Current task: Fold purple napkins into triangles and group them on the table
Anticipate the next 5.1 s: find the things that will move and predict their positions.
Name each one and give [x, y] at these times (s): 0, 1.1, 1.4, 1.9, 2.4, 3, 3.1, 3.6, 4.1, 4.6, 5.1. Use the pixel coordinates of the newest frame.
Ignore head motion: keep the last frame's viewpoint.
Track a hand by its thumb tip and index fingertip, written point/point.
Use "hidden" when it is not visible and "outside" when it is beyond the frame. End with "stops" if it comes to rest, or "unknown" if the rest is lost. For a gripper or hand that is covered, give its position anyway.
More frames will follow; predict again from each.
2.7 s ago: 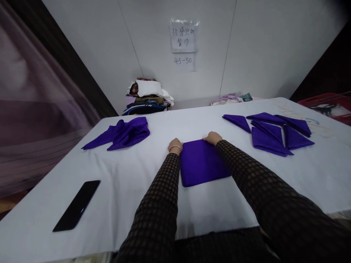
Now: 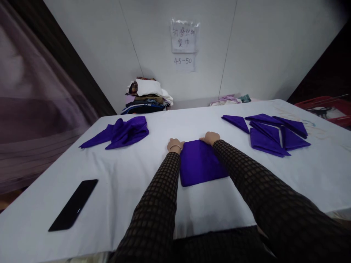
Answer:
left hand: [184, 142]/[178, 143] [179, 142]/[177, 143] [179, 143]/[177, 144] [175, 150]/[174, 152] [176, 169]/[174, 174] [179, 154]/[178, 156] [178, 157]/[177, 158] [189, 155]/[187, 149] [191, 154]/[185, 145] [199, 175]/[195, 176] [183, 177]/[180, 179]
right hand: [200, 139]/[206, 138] [219, 146]/[219, 149] [224, 166]/[225, 160] [226, 155]/[221, 150] [213, 140]/[210, 135] [223, 178]/[218, 168] [224, 175]/[219, 166] [211, 183]/[206, 169] [207, 187]/[203, 172] [204, 174]/[202, 174] [223, 172]/[222, 174]

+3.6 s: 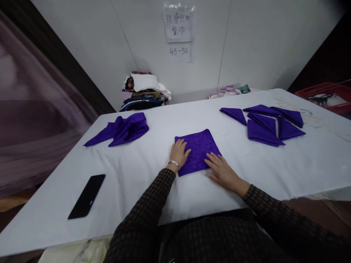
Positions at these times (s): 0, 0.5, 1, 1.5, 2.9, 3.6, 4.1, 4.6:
left hand: [188, 149]/[186, 143] [190, 147]/[185, 140] [198, 166]/[195, 168] [183, 169]/[180, 171] [192, 169]/[185, 172] [179, 172]/[176, 175] [201, 167]/[197, 166] [189, 170]/[189, 171]
right hand: [209, 173]/[205, 161] [206, 177]/[202, 163] [202, 166]/[201, 166] [221, 163]/[220, 165] [215, 165]/[218, 165] [225, 164]/[225, 165] stops

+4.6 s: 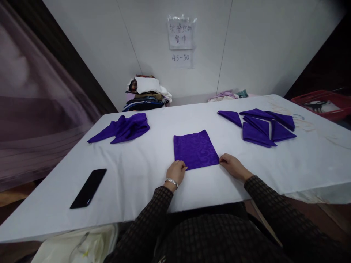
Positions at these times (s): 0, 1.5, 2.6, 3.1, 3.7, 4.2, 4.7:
purple cloth napkin: [195, 149] [193, 149] [194, 150] [195, 150] [199, 147] [210, 156] [204, 155]
left hand: [186, 167]/[186, 168] [183, 168]/[180, 169] [183, 168]/[180, 170] [186, 169]/[182, 168] [176, 153]/[180, 153] [213, 177]/[212, 168] [211, 190]/[211, 177]
right hand: [222, 162]/[220, 164] [216, 155]/[216, 148] [203, 134]/[203, 133] [202, 134]/[203, 134] [217, 140]/[218, 137] [234, 165]/[230, 154] [216, 156]/[211, 154]

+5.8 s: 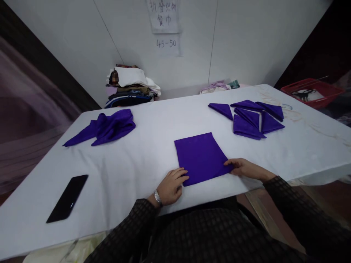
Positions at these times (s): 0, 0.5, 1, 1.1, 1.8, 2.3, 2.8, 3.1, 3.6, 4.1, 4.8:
purple cloth napkin: [201, 157] [201, 156] [205, 156] [206, 156] [205, 153] [203, 153] [203, 153] [202, 153] [202, 152] [202, 150] [205, 151]
left hand: [179, 187]/[190, 178] [180, 170]/[188, 168] [191, 172]/[196, 172] [193, 175]/[198, 174] [184, 154]/[183, 148] [179, 151]/[178, 147] [178, 152]/[177, 149] stops
right hand: [232, 173]/[223, 167] [231, 173]/[223, 166] [206, 192]/[201, 170] [208, 183]/[201, 172] [209, 144]/[208, 144] [209, 142]/[208, 142] [209, 142]/[209, 143] [209, 142]/[210, 143] [208, 142]/[211, 143] [195, 158]/[195, 145] [184, 169]/[186, 154]

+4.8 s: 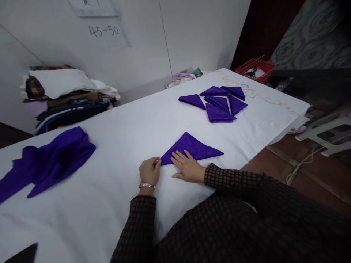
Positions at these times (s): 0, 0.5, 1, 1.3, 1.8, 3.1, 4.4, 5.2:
purple cloth napkin: [189, 149] [188, 149] [187, 149] [187, 149] [188, 149] [190, 151] [194, 159] [190, 157]
left hand: [159, 160]/[160, 159] [178, 160]/[178, 152] [182, 161]/[177, 150] [182, 161]/[177, 150] [182, 161]/[177, 150] [184, 164]/[180, 153] [199, 167]/[201, 164] [180, 150]/[179, 153]
right hand: [172, 178]/[170, 159] [174, 177]/[172, 157] [192, 175]/[193, 155] [208, 168]/[207, 152] [221, 159]/[220, 154] [222, 156]/[222, 158] [211, 163]/[204, 159] [208, 155]/[204, 149]

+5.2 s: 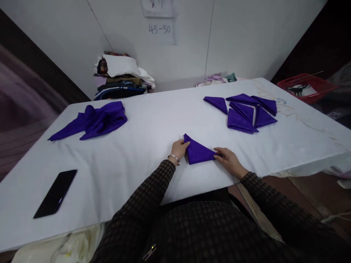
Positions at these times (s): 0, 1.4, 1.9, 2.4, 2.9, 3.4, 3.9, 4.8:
left hand: [191, 142]/[188, 145] [188, 140]/[187, 146] [186, 140]/[185, 143] [185, 138]/[185, 142] [186, 137]/[184, 138] [186, 136]/[184, 138] [185, 136]/[185, 140] [180, 144]/[184, 143]
right hand: [215, 156]/[213, 150] [216, 155]/[218, 156] [216, 154]/[216, 155] [215, 155]/[215, 155] [215, 156]/[212, 148] [197, 166]/[195, 151] [197, 161]/[194, 148] [203, 168]/[195, 158]

